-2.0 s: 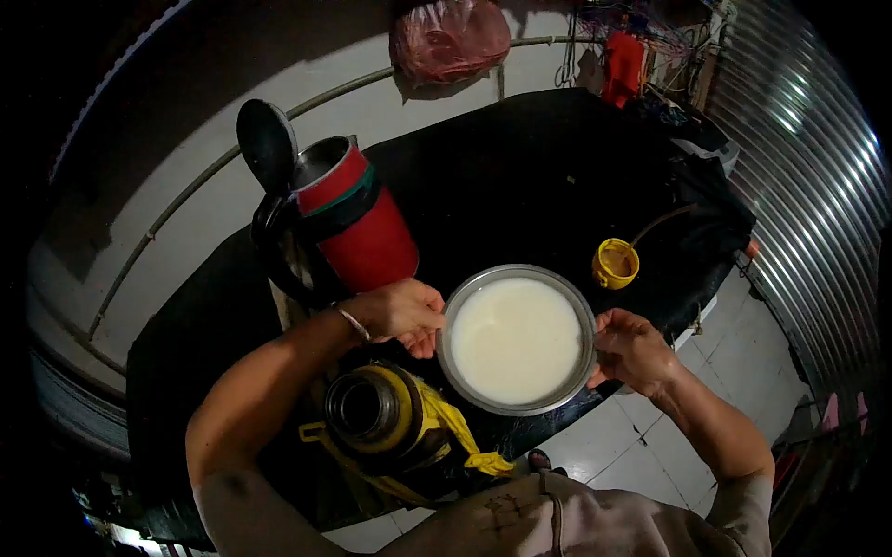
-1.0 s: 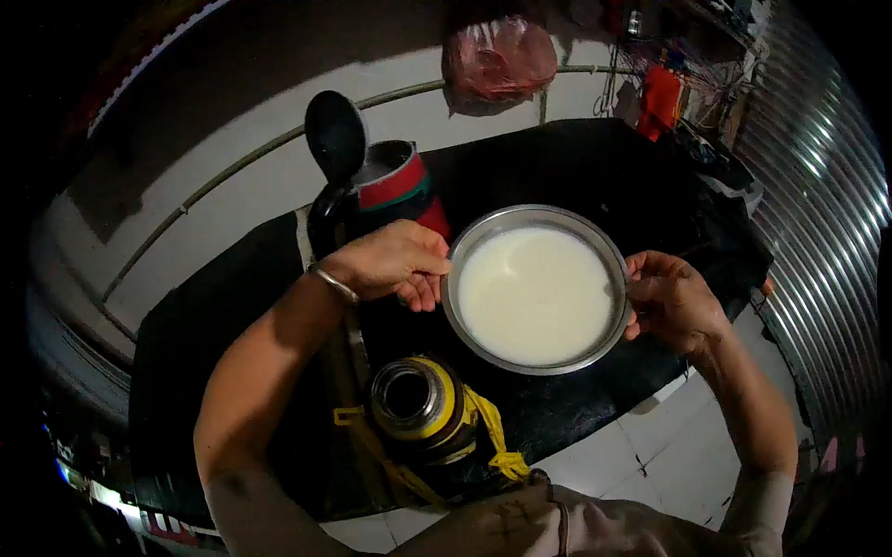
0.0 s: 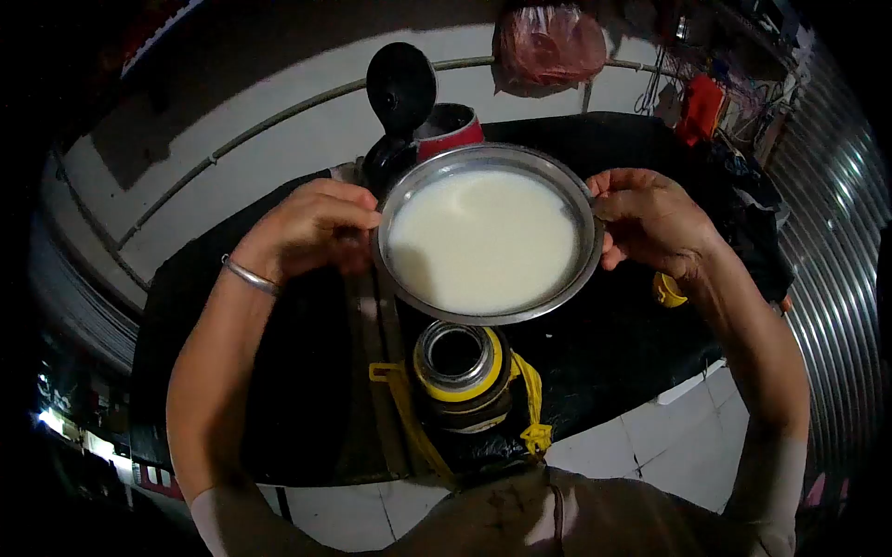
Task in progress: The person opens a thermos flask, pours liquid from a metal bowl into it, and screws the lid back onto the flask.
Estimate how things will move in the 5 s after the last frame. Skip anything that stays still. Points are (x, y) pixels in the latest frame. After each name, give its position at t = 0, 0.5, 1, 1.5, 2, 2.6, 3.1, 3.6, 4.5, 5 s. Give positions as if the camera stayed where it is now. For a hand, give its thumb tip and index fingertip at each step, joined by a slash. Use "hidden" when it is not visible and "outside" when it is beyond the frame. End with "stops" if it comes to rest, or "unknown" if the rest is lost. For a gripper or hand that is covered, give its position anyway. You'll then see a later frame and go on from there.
round steel bowl: (488, 234) (474, 232) (460, 231) (457, 230) (451, 225) stops
left hand: (383, 221)/(369, 232) (375, 216)/(357, 231) (363, 223)/(350, 236) (356, 218)/(344, 235) (346, 217)/(339, 236) (342, 225)/(337, 244) stops
right hand: (594, 209)/(583, 199) (584, 202)/(572, 191) (571, 197)/(560, 187) (568, 194)/(553, 182) (561, 186)/(546, 176) (556, 184)/(543, 178) (554, 183)/(545, 177) (554, 180)/(542, 172) stops

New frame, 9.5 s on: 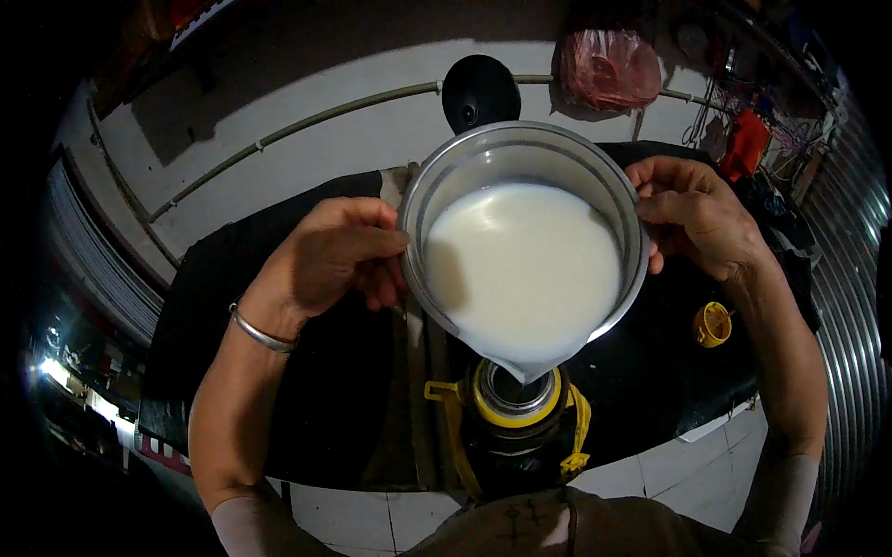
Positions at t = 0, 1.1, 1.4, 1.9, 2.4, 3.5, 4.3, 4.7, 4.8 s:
round steel bowl: (524, 241) (522, 241) (522, 239) (521, 241) (518, 237) (515, 232) stops
left hand: (405, 230)/(404, 245) (401, 232)/(400, 244) (399, 230)/(401, 242) (401, 233)/(400, 244) (398, 232)/(398, 243) (396, 228)/(394, 241) (392, 230)/(393, 242) stops

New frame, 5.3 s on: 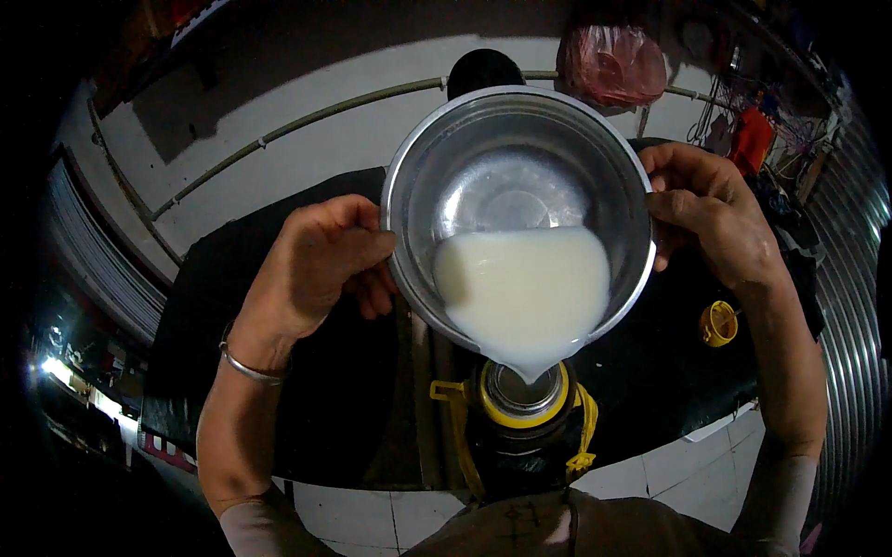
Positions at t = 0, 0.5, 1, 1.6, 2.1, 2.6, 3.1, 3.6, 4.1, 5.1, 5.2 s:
round steel bowl: (517, 224) (518, 220) (516, 220) (516, 222) (515, 222) (509, 224) (514, 228) (513, 222) (512, 220) (514, 247) (516, 248)
left hand: (390, 230)/(385, 244) (387, 229)/(385, 239) (380, 228)/(382, 240) (382, 239)/(384, 248) (377, 245)/(381, 253) (368, 254)/(371, 262) (380, 240)/(377, 256) (376, 242)/(381, 253) (373, 245)/(380, 251) (387, 245)/(387, 257) (390, 245)/(388, 256)
right hand: (656, 196)/(632, 177) (659, 196)/(634, 178) (663, 198)/(637, 172) (664, 205)/(640, 178) (668, 213)/(639, 181) (668, 216)/(636, 180) (662, 208)/(632, 179) (665, 210)/(636, 181) (667, 213)/(638, 180) (645, 227)/(627, 201) (645, 230)/(629, 204)

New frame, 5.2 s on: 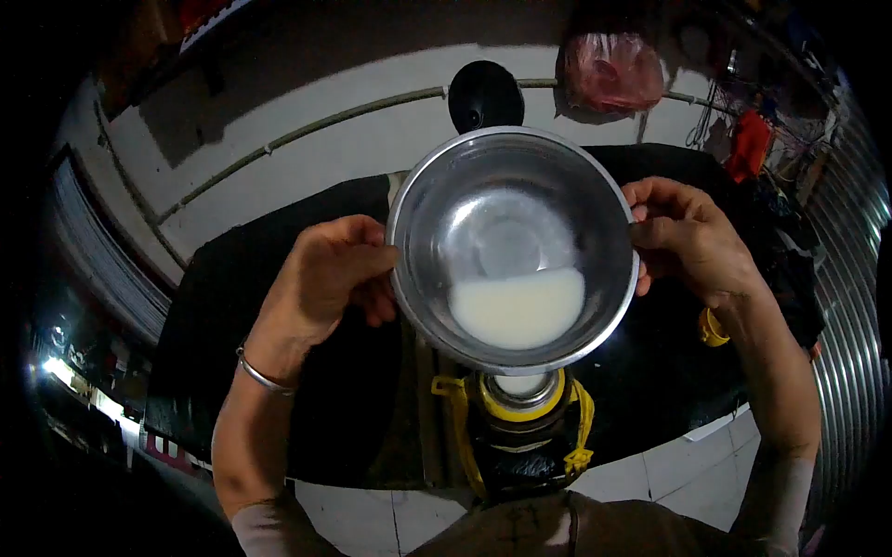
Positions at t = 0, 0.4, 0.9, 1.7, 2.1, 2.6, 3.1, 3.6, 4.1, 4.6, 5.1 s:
round steel bowl: (513, 251) (566, 242) (658, 271) (613, 313) (612, 314) (612, 314) (612, 314) (612, 314) (612, 314) (612, 314) hidden
yellow thermos lid with straw: (712, 327) (712, 327) (712, 327) (712, 327) (712, 327) (717, 317) (754, 292) (735, 316) (731, 309) (640, 340) (517, 378)
left hand: (394, 247)/(392, 257) (450, 223)/(447, 235) (400, 295)/(406, 287) (427, 433)/(403, 392) (447, 436)/(396, 380) (466, 441)/(416, 378) (472, 434)/(429, 380) (486, 441)/(432, 367) (509, 433)/(456, 360) (509, 436)/(456, 362) (513, 445)/(452, 355)
right hand: (634, 231)/(619, 207) (677, 228)/(676, 216) (717, 278)/(719, 265) (672, 322)/(672, 316) (730, 363)/(748, 340) (706, 333)/(733, 302) (737, 322)/(763, 255) (724, 367)/(733, 261) (721, 369)/(718, 255) (665, 385)/(616, 266) (558, 408)/(491, 322)

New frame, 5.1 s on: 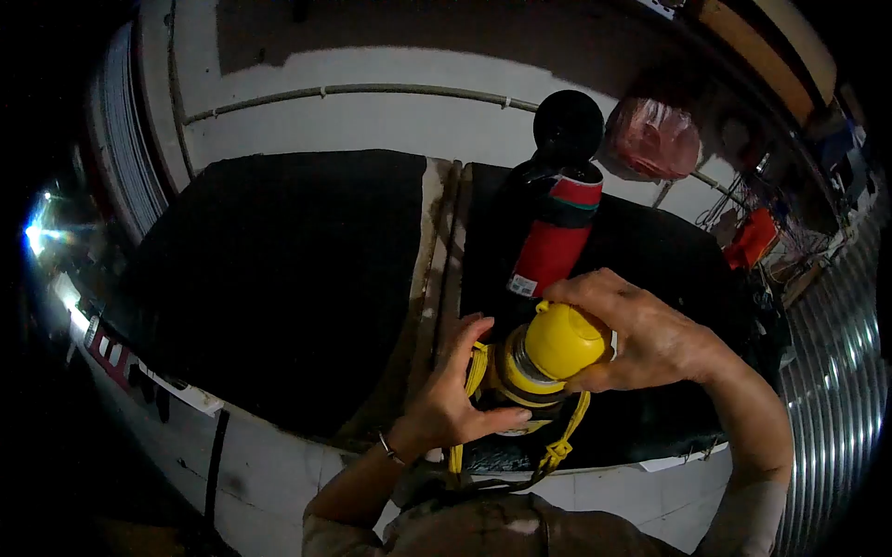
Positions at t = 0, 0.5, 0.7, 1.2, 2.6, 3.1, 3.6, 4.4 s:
yellow thermos lid with straw: (564, 341) (540, 339) (545, 342) (547, 344) (549, 337) (550, 342) (549, 346) (544, 340)
right hand: (581, 380)/(554, 291) (556, 380)/(542, 294) (563, 382)/(548, 288) (585, 377)/(538, 300) (568, 378)/(547, 292) (568, 381)/(543, 291) (586, 386)/(542, 314) (557, 377)/(550, 300)

